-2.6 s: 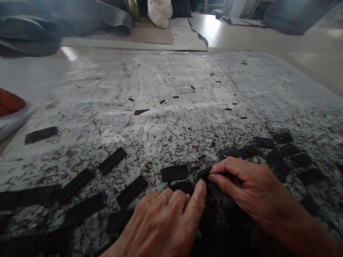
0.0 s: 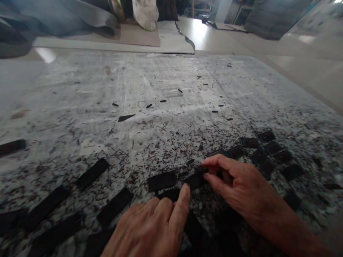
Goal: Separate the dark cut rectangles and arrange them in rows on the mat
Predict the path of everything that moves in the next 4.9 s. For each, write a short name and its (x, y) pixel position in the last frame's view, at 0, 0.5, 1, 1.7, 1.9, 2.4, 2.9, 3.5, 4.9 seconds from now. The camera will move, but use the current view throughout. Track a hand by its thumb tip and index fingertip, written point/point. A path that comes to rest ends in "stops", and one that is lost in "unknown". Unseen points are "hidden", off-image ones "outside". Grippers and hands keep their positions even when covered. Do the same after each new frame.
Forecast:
right hand: (210, 174)/(202, 170) (211, 173)/(201, 169) (214, 172)/(206, 166) (213, 181)/(205, 175) (213, 180)/(205, 174) (213, 177)/(203, 171) (214, 176)/(202, 171) (214, 175)/(201, 169) (213, 176)/(211, 182)

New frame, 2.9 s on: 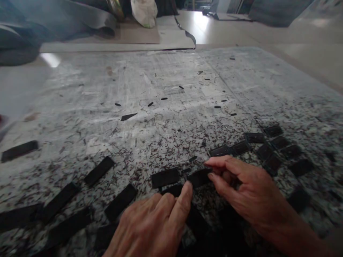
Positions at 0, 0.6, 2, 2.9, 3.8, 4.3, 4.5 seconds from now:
left hand: (172, 210)/(190, 187) (165, 211)/(191, 185) (165, 212)/(192, 182) (163, 211)/(191, 180) (160, 212)/(191, 182) (163, 212)/(191, 182) (176, 203)/(190, 183)
right hand: (217, 172)/(205, 167) (217, 171)/(203, 165) (216, 172)/(214, 179) (218, 173)/(216, 180) (221, 176)/(215, 171) (214, 175)/(213, 177) (218, 177)/(217, 181)

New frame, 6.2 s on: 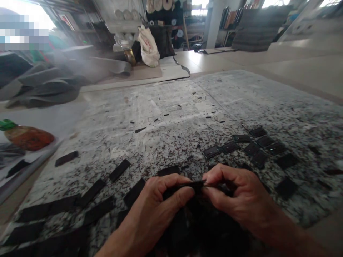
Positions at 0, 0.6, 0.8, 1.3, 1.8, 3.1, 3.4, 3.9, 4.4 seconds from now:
dark cut rectangle: (195, 186) (196, 189) (196, 184) (195, 187) (196, 182) (200, 186) (204, 171) (197, 181) (204, 178)
left hand: (193, 189)/(199, 193) (194, 188)/(196, 205) (190, 183)/(189, 202) (193, 187)/(194, 205) (188, 182)/(184, 200) (195, 197)/(191, 210) (175, 173)/(182, 171) (159, 163)/(166, 159) (168, 166)/(169, 162)
right hand: (206, 187)/(206, 192) (204, 185)/(205, 174) (208, 169)/(203, 172) (194, 190)/(195, 191) (211, 167)/(198, 181) (199, 198)/(200, 193) (204, 178)/(198, 172) (198, 197)/(191, 186) (199, 215)/(198, 218)

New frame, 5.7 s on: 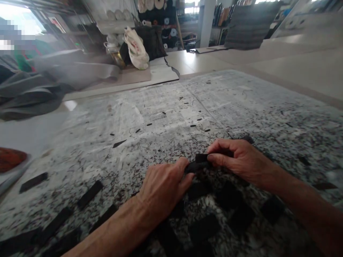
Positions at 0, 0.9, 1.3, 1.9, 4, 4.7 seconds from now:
dark cut rectangle: (196, 167) (176, 181) (178, 183) (176, 183) (180, 180) (178, 181)
left hand: (190, 174)/(188, 167) (156, 202)/(168, 189) (166, 216)/(178, 196) (162, 219)/(176, 194) (160, 220)/(176, 193) (154, 228)/(176, 196)
right hand: (208, 157)/(208, 162) (187, 182)/(186, 189) (185, 182)/(182, 188) (182, 179)/(181, 187) (195, 167)/(188, 166) (188, 175)/(187, 180)

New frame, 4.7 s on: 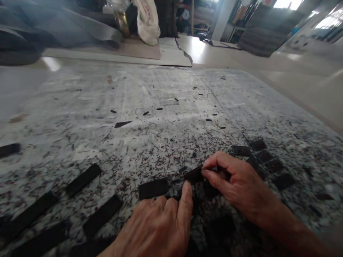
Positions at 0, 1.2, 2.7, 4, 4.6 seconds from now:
dark cut rectangle: hidden hidden outside hidden (197, 185)
right hand: (207, 171)/(206, 176) (223, 165)/(211, 162) outside/(171, 247) (246, 254)/(225, 244) (209, 239)/(185, 216)

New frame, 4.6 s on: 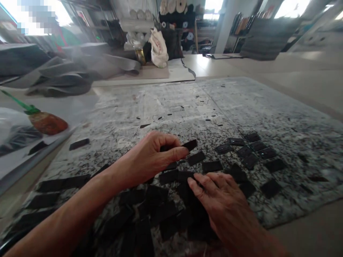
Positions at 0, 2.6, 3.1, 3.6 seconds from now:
dark cut rectangle: (189, 146) (284, 158) (289, 157) (274, 151)
right hand: (206, 197)/(189, 180) (295, 155)/(289, 156) (309, 151)/(301, 153) (281, 147)/(277, 147)

